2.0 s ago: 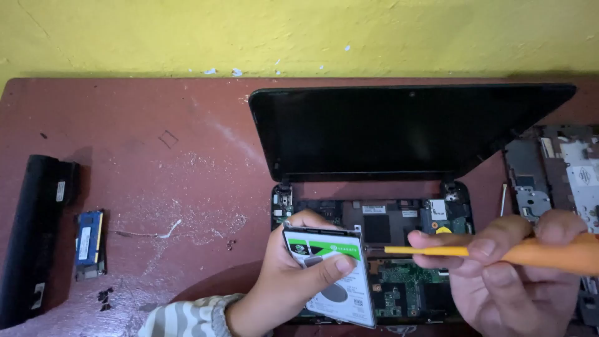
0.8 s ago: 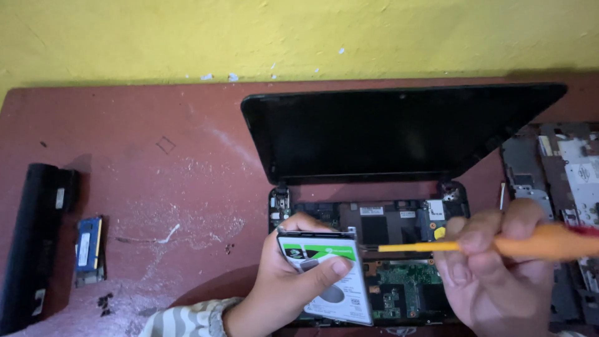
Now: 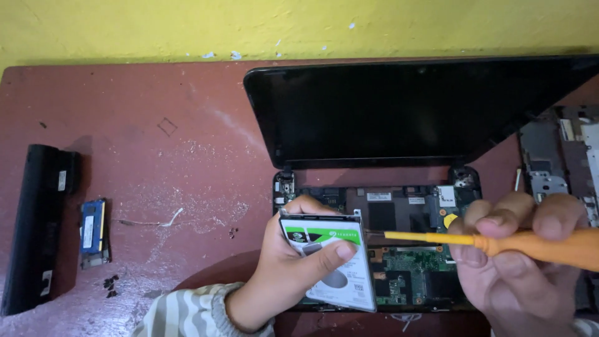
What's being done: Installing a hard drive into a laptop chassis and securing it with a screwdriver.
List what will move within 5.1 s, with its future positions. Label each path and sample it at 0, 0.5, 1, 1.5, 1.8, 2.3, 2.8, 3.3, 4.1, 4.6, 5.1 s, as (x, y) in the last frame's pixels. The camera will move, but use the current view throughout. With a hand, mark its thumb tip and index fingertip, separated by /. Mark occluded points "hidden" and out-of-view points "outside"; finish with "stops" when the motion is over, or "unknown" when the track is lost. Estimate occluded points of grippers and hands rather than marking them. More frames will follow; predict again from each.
orange screwdriver: (505, 244) (517, 248) (515, 261) (511, 233) (517, 257) (521, 235) (523, 253) (509, 254) (522, 239) (542, 253) (508, 254)
left hand: (349, 247)/(335, 227) (354, 254)/(340, 233) (354, 253)/(342, 233) (350, 249)/(334, 229) (353, 251)/(335, 231) (349, 249)/(334, 229) (355, 252)/(339, 232) (349, 248)/(335, 226) (347, 250)/(333, 226) (352, 251)/(335, 230) (341, 238)/(326, 218)
right hand: (498, 253)/(535, 235) (523, 267)/(549, 230) (499, 265)/(551, 242) (496, 247)/(544, 213) (495, 262)/(545, 231) (492, 250)/(532, 218) (492, 253)/(535, 225) (487, 261)/(531, 236) (485, 249)/(521, 227) (493, 253)/(536, 239) (474, 259)/(513, 238)

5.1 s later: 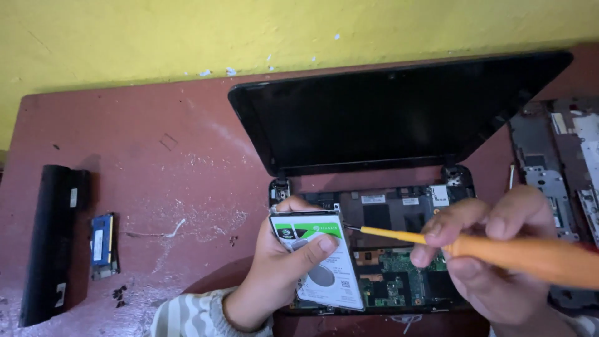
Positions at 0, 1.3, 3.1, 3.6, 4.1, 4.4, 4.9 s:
hard drive in metal caddy: (317, 259) (320, 269) (367, 263) stops
orange screwdriver: (487, 250) (497, 268) hidden (585, 247) outside outside (431, 336)
left hand: (330, 241)/(317, 222) (339, 251)/(321, 237) (221, 243)/(221, 238) (223, 240)/(222, 241) (354, 285)/(360, 283) (348, 293)/(347, 279) (345, 295)/(338, 278)
right hand: (456, 257)/(490, 234) (455, 266)/(488, 252) unknown

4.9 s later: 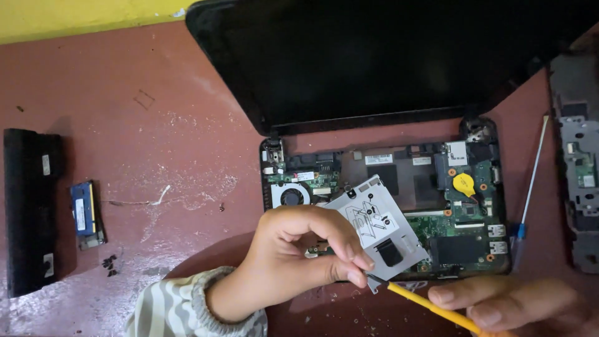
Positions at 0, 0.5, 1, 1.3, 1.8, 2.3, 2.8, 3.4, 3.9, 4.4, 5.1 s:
hard drive in metal caddy: (376, 230) (376, 230) (376, 230) (376, 230) (375, 247) (353, 290) (345, 268) (352, 273) (350, 268) (347, 266) (346, 260)
orange screwdriver: (454, 316) (472, 323) (489, 329) (512, 333) (563, 319) (573, 319) (551, 336) (532, 336) (560, 319) (556, 310) (549, 302)
left hand: (359, 279)/(350, 259) (364, 281)/(354, 266) (380, 289)/(378, 270) (391, 301)/(377, 203) (388, 279)/(356, 201) (366, 301)/(358, 276) (364, 266)/(372, 251) (377, 279)/(381, 262) (381, 277)/(368, 260) (381, 275)/(367, 260) (376, 264)/(365, 252)
right hand: outside/(494, 314) (559, 335)/(499, 310) outside/(502, 320) (577, 335)/(515, 325) (548, 327)/(549, 297) outside/(568, 306) outside outside/(521, 309) (558, 326)/(553, 314) (547, 320)/outside (538, 308)/(598, 291)

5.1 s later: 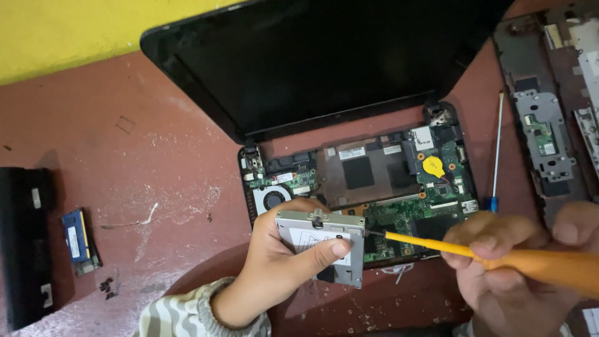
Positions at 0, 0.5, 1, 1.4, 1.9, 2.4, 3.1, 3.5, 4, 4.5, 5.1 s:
hard drive in metal caddy: (323, 247) (330, 256) (336, 258) (329, 257) (332, 257) (333, 260) (334, 261) (333, 262) (330, 263) (326, 259) (333, 261)
orange screwdriver: (505, 258) (509, 260) (512, 265) (506, 254) (506, 270) (511, 272) (518, 267) (513, 266) (516, 280) (515, 272) (516, 277)
left hand: (345, 244)/(337, 236) (352, 251)/(346, 242) (355, 256)/(348, 245) (349, 249)/(338, 241) (353, 250)/(344, 242) (353, 251)/(345, 244) (354, 252)/(348, 242) (355, 254)/(346, 243) (353, 253)/(343, 243) (349, 248)/(339, 237) (354, 252)/(345, 243)
right hand: (497, 266)/(545, 241) (514, 276)/(543, 245) (504, 268)/(546, 243) (520, 259)/(538, 244) (479, 271)/(522, 257) (496, 280)/(533, 268) (499, 270)/(546, 259) (503, 277)/(543, 262) (515, 280)/(517, 271) (488, 279)/(528, 265) (502, 284)/(541, 271)

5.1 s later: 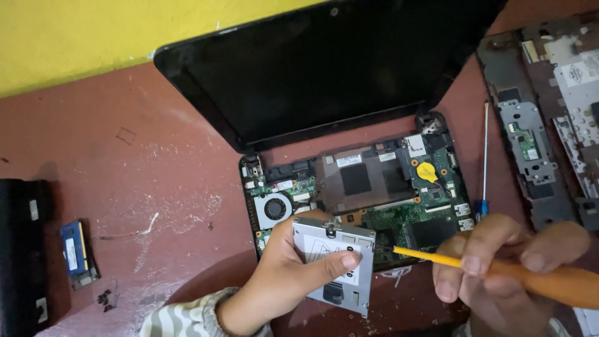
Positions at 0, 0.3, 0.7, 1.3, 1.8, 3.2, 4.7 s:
orange screwdriver: (505, 273) (502, 269) (502, 271) (513, 266) (512, 280) (496, 264) (488, 269)
left hand: (354, 256)/(344, 248) (353, 253)/(343, 246) (354, 252)/(342, 249) (361, 260)/(350, 253) (359, 259)/(346, 253) (349, 250)/(336, 239) (353, 255)/(343, 246)
right hand: (493, 281)/(527, 266) (470, 278)/(527, 258) (463, 273)/(512, 261) (457, 260)/(517, 245) (467, 277)/(507, 268) (478, 272)/(496, 252) (486, 259)/(459, 262)

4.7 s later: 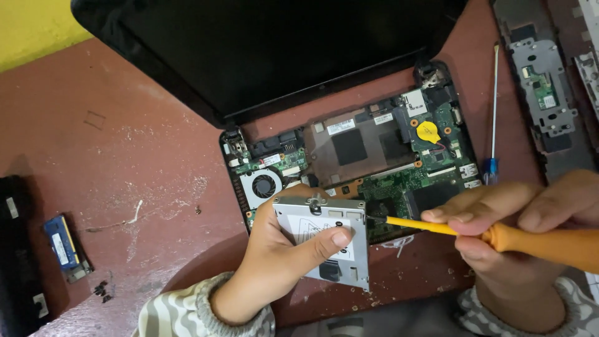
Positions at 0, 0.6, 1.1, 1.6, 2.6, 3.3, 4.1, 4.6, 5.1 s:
hard drive in metal caddy: (324, 241) (324, 237) (333, 239) (329, 238) (321, 235) (322, 233) (326, 217) stops
orange screwdriver: (501, 237) (498, 227) (504, 223) (504, 205) (492, 240) (493, 230) (492, 149) (491, 120) (485, 150)
left hand: (347, 233)/(336, 223) (349, 231)/(335, 217) (356, 235)/(346, 222) (351, 227)/(341, 216) (345, 225)/(333, 214) (346, 224)/(334, 210) (322, 206)/(303, 163) (238, 208)/(230, 187) (188, 215)/(181, 224)
right hand: (497, 227)/(467, 231) (490, 231)/(487, 211) (509, 250)/(475, 217) (549, 217)/(537, 201) (509, 276)/(518, 222) (510, 257)/(508, 213) unknown

